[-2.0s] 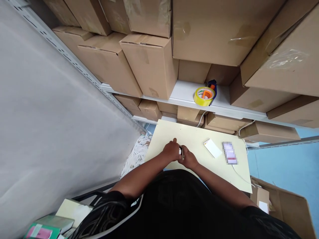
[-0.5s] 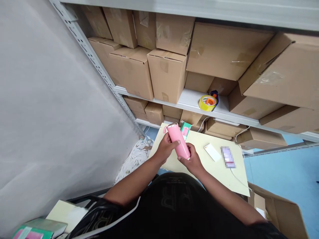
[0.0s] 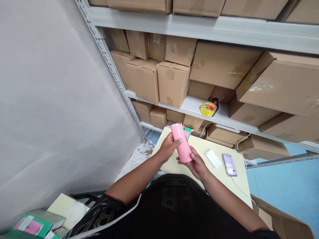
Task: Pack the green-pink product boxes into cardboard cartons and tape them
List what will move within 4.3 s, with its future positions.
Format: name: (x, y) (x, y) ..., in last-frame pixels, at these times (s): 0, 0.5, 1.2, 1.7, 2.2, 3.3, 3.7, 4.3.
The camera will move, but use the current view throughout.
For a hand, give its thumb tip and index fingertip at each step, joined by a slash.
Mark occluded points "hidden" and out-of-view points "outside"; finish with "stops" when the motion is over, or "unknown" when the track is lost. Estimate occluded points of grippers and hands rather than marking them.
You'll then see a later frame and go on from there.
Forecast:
pink tumbler bottle: (181, 143) (186, 142) (187, 141) (187, 140) (197, 153) (206, 165) (208, 164) (194, 143)
green-pink product box: (187, 133) (187, 133) (187, 133) (186, 133) (185, 132) (181, 151) (188, 145) (184, 142)
left hand: (183, 139)/(182, 134) (188, 139)/(187, 133) (190, 140)/(188, 133) (189, 145)/(187, 132) (188, 144)/(187, 143) (184, 140)/(179, 142) (180, 137)/(180, 141) (182, 147)/(182, 149)
right hand: (190, 153)/(183, 146) (192, 154)/(186, 148) (190, 153)/(188, 145) (193, 141)/(200, 132) (199, 148)/(203, 144) (205, 161)/(208, 157) (212, 158)/(215, 155) (194, 145)/(200, 139)

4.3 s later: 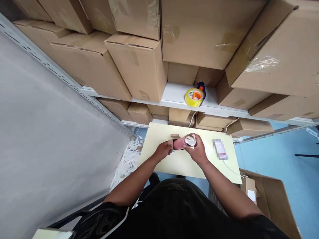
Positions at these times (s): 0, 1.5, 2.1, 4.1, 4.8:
green-pink product box: (173, 142) (173, 146) (172, 144) (157, 128) (157, 128)
blue-orange tape dispenser with yellow roll: (195, 96) (195, 96) (195, 96) (195, 96) (200, 106)
left hand: (172, 146)/(172, 148) (171, 153)/(171, 143) (169, 150)/(172, 146) (152, 140)/(151, 133) (147, 154)/(149, 151)
right hand: (183, 145)/(190, 135) (177, 153)/(177, 147) (176, 149)/(178, 149) (180, 127)/(180, 127) (203, 111)/(206, 112)

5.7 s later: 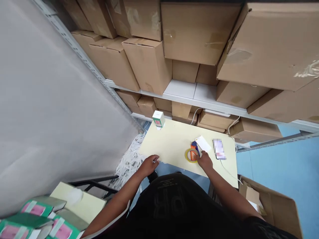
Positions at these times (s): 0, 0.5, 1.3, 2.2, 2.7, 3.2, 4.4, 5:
brown cardboard carton with white labels: hidden hidden hidden outside outside hidden hidden (64, 221)
left hand: (159, 161)/(159, 158) (144, 182)/(145, 176) outside outside outside unknown
right hand: (197, 155)/(200, 153) (181, 154)/(183, 150) (104, 209)/(112, 199) outside outside outside outside (156, 168)/(163, 160)

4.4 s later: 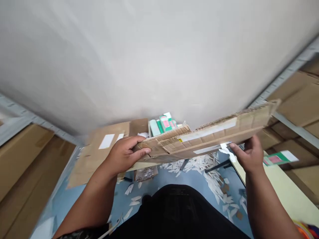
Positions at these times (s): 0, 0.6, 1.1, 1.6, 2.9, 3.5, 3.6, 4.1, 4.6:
brown cardboard carton with white labels: (204, 138) (301, 150) (295, 154) (296, 170) (294, 160) (307, 168) (305, 168) (294, 170) (283, 169)
left hand: (149, 147)/(147, 143) (228, 130)/(223, 123) (251, 146)/(251, 142) unknown
right hand: (237, 144)/(244, 134) (316, 186)/(318, 188) (312, 199)/(308, 198) outside/(309, 201) (295, 187)/(316, 188) (287, 192)/(306, 188) (286, 194)/(298, 186) (291, 193)/(292, 192) (291, 189)/(297, 196)

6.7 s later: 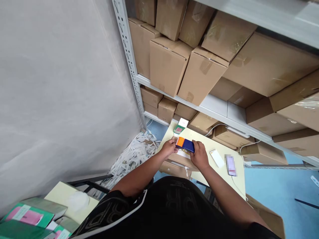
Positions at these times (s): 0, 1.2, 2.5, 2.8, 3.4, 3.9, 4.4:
blue-orange tape dispenser with yellow roll: (185, 145) (185, 154) (206, 163) (222, 172) (209, 178) (213, 172) (222, 173)
brown cardboard carton with white labels: (178, 160) (183, 164) (189, 162) (189, 161) (190, 161) (191, 160) (191, 166)
left hand: (179, 142)/(178, 144) (164, 148)/(165, 150) (175, 157)/(177, 146) (175, 157)/(177, 146) (175, 157)/(177, 145) (178, 150)/(176, 147) (175, 156)/(175, 151)
right hand: (192, 151)/(191, 140) (191, 159)/(191, 149) (210, 170)/(206, 158) (228, 181)/(222, 169) (210, 178)/(208, 168) (216, 173)/(217, 174) (208, 168)/(205, 170)

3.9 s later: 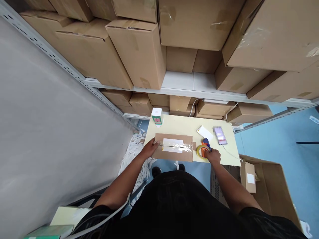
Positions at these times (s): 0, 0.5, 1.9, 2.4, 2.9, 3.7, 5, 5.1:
brown cardboard carton with white labels: (173, 147) (171, 153) (184, 142) (179, 147) (180, 144) (177, 151) outside outside
left hand: (159, 142)/(159, 139) (155, 149)/(156, 143) (157, 148)/(162, 147) (166, 157)/(163, 143) (168, 148)/(160, 140) (146, 166)/(140, 160) outside outside
right hand: (207, 149)/(208, 150) (190, 149)/(189, 152) (209, 154)/(202, 148) (192, 153)/(193, 150) unknown

